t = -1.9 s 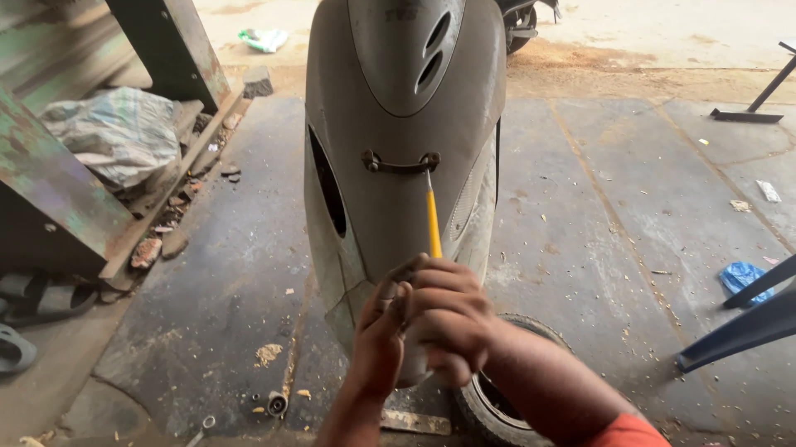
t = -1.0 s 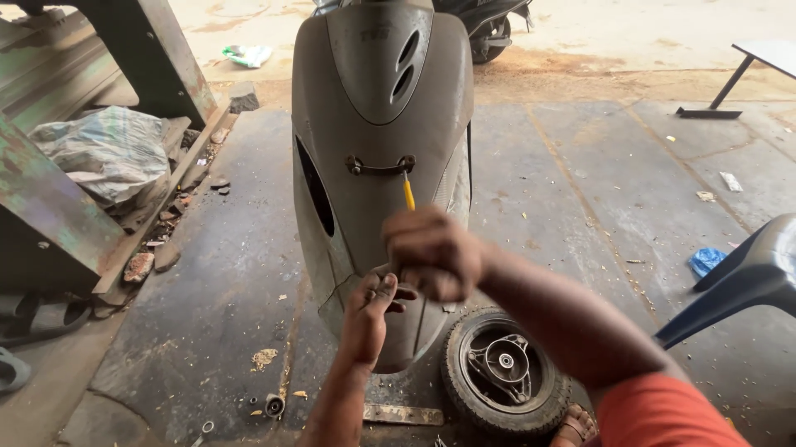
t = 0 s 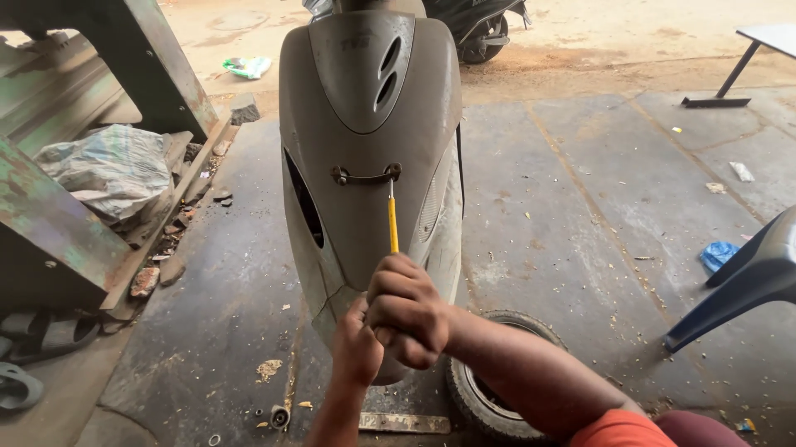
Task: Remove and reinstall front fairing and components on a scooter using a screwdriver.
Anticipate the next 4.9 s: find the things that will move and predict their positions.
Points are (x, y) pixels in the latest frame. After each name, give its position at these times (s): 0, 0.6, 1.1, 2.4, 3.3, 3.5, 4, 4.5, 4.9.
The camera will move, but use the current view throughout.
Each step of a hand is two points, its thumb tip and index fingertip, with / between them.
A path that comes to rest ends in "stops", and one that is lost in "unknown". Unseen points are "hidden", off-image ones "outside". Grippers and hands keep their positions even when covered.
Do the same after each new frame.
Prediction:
green-handled screwdriver with yellow shaft: (394, 246) (400, 214) (402, 227) (388, 211) (380, 212) (382, 223) (384, 216) (382, 220) (392, 226)
left hand: (380, 311)/(388, 292) (392, 255)/(384, 223) (400, 250)/(400, 224) (382, 261)/(399, 233) (387, 219)/(376, 192) (395, 217)/(384, 191) (397, 211)/(385, 188) (389, 213)/(386, 190) (400, 208)/(388, 187)
right hand: (379, 332)/(383, 317) (389, 316)/(400, 304) (380, 329)/(376, 312) (358, 322)/(361, 298) (366, 311)/(371, 290) (369, 305)/(382, 294) (371, 293)/(378, 286) (398, 293)/(376, 288) (406, 294)/(393, 286)

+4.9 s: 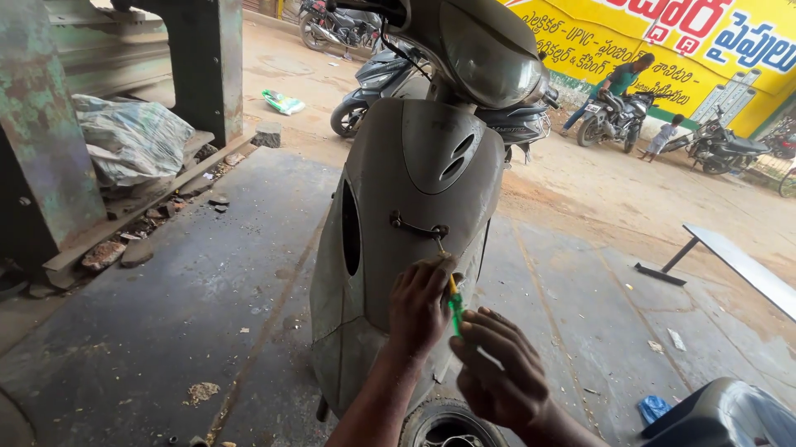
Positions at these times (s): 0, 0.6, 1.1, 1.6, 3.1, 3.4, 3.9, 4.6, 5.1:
green-handled screwdriver with yellow shaft: (453, 288) (454, 289) (448, 292) (454, 298) (456, 305) (464, 312) (467, 314) (451, 320) (450, 319)
left hand: (453, 278)/(451, 257) (446, 284)/(447, 265) (449, 288)/(449, 260) (457, 292)/(453, 265) (441, 275)/(426, 247) (449, 263)/(427, 237) (441, 258)/(425, 237) (439, 257)/(436, 245) (440, 255)/(437, 243)
right hand: (458, 349)/(455, 335) (444, 352)/(458, 346) (454, 351)/(457, 343) (458, 366)/(458, 352) (462, 376)/(471, 364) (470, 385)/(490, 377) (482, 397)/(491, 392) (443, 408)/(449, 395) (441, 398)/(439, 389)

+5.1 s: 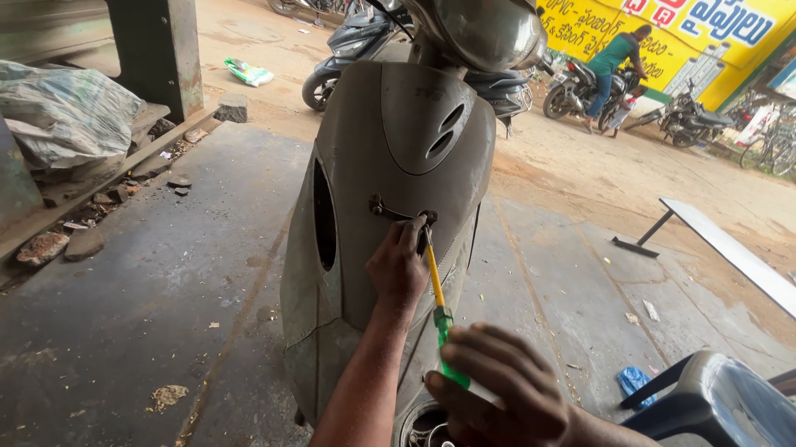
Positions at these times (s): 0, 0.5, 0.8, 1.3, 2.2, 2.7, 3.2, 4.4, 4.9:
green-handled screwdriver with yellow shaft: (439, 298) (439, 290) (446, 289) (447, 288) (457, 299) (521, 278) (425, 264) (363, 261) (368, 251)
left hand: (425, 229)/(422, 217) (425, 229)/(419, 215) (424, 230)/(418, 215) (425, 230)/(419, 215) (426, 232)/(422, 217) (391, 221)/(381, 216) (374, 223)/(388, 228) (358, 223)/(372, 223) (359, 247)/(369, 220)
right hand: (435, 386)/(434, 379) (446, 394)/(443, 376) (456, 382)/(450, 370) (457, 381)/(459, 368) (460, 360)/(465, 360) (559, 317)/(587, 309) (437, 303)/(452, 311) (326, 325)/(326, 323) (338, 318)/(342, 316)

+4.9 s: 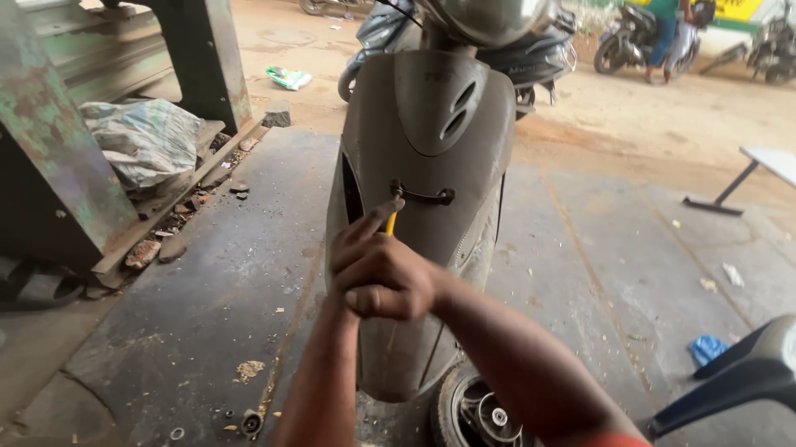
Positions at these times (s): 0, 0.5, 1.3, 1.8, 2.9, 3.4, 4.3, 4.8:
green-handled screwdriver with yellow shaft: (389, 231) (385, 246) (385, 257) (384, 263) (392, 255) (389, 261) (396, 266) (369, 268)
left hand: (384, 228)/(392, 201) (364, 250)/(388, 224) (367, 266)/(373, 237) (391, 259)/(370, 225) (366, 279)/(375, 242) (397, 264)/(392, 250) (402, 260)/(390, 234) (395, 239)/(384, 242)
right hand: (357, 294)/(364, 293) (353, 324)/(348, 316) (356, 333)/(357, 320) (352, 335)/(355, 326) (364, 342)/(351, 325) (363, 351)/(359, 336) (374, 349)/(367, 341) (409, 216)/(416, 196)

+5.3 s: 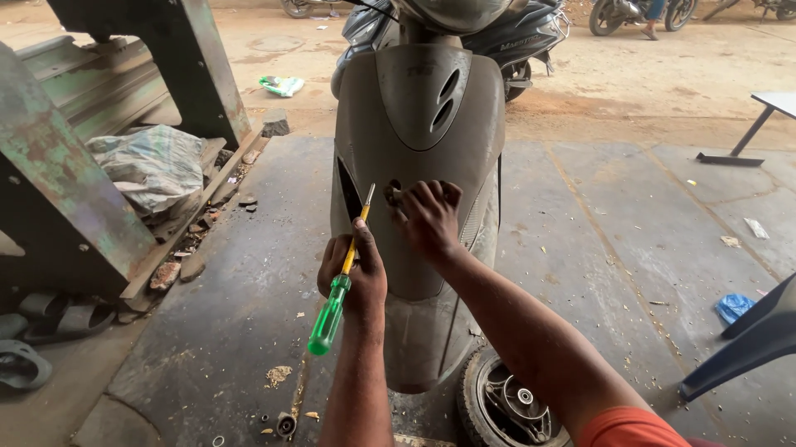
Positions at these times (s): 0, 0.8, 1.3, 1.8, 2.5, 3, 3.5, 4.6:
green-handled screwdriver with yellow shaft: (346, 268) (444, 327) (504, 413) (531, 398) (507, 399) (516, 404) (537, 394) (529, 395)
curved metal bracket: (408, 197) (551, 337) (607, 346) (553, 360) (537, 353) (542, 342) (564, 347) (574, 380)
left hand: (358, 223)/(361, 240) (465, 288)/(457, 285) (535, 370)/(541, 363) (563, 379)/(554, 352) (492, 357)/(526, 362) (499, 356)/(536, 355) (519, 361)/(544, 365) (545, 387)/(550, 369)
right hand: (393, 208)/(399, 196) (561, 325)/(549, 330) (593, 351)/(596, 338) (558, 373)/(560, 362) (539, 384)/(538, 373) (556, 398)/(553, 379) (596, 354)/(609, 346) (596, 382)/(592, 353)

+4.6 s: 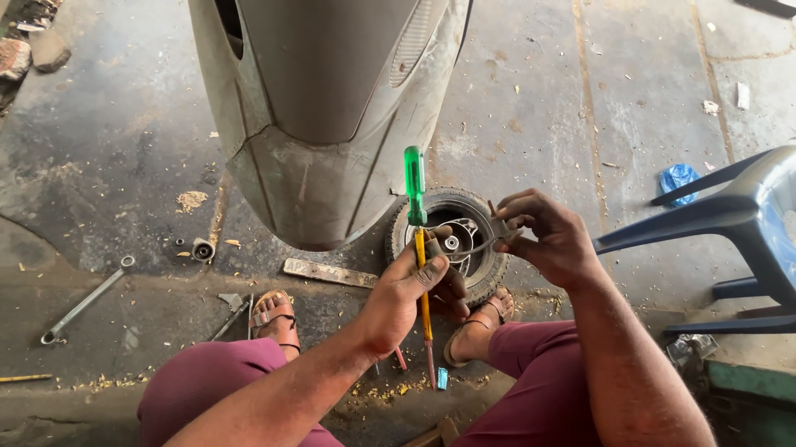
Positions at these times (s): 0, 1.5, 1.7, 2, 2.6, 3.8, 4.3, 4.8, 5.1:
green-handled screwdriver with yellow shaft: (422, 263) (335, 225) (273, 212) (233, 202) (212, 215) (487, 190) (512, 165) (496, 169) (488, 160)
curved metal bracket: (473, 250) (455, 259) (441, 276) (424, 292) (362, 262) (350, 283) stops
left hand: (438, 258)/(451, 234) (339, 198)/(354, 184) (275, 177)/(289, 156) (226, 167)/(245, 146) (216, 193)/(234, 176) (314, 208)/(279, 228) (322, 219)/(299, 232) (319, 214)/(286, 220) (326, 206)/(297, 220)
right hand: (498, 246)/(501, 217) (480, 256)/(476, 237) (462, 272)/(458, 252) (440, 292)/(438, 275) (372, 263)/(382, 257) (498, 207)/(488, 224) (514, 174)/(504, 197) (499, 181)/(493, 205) (491, 172)/(485, 197)

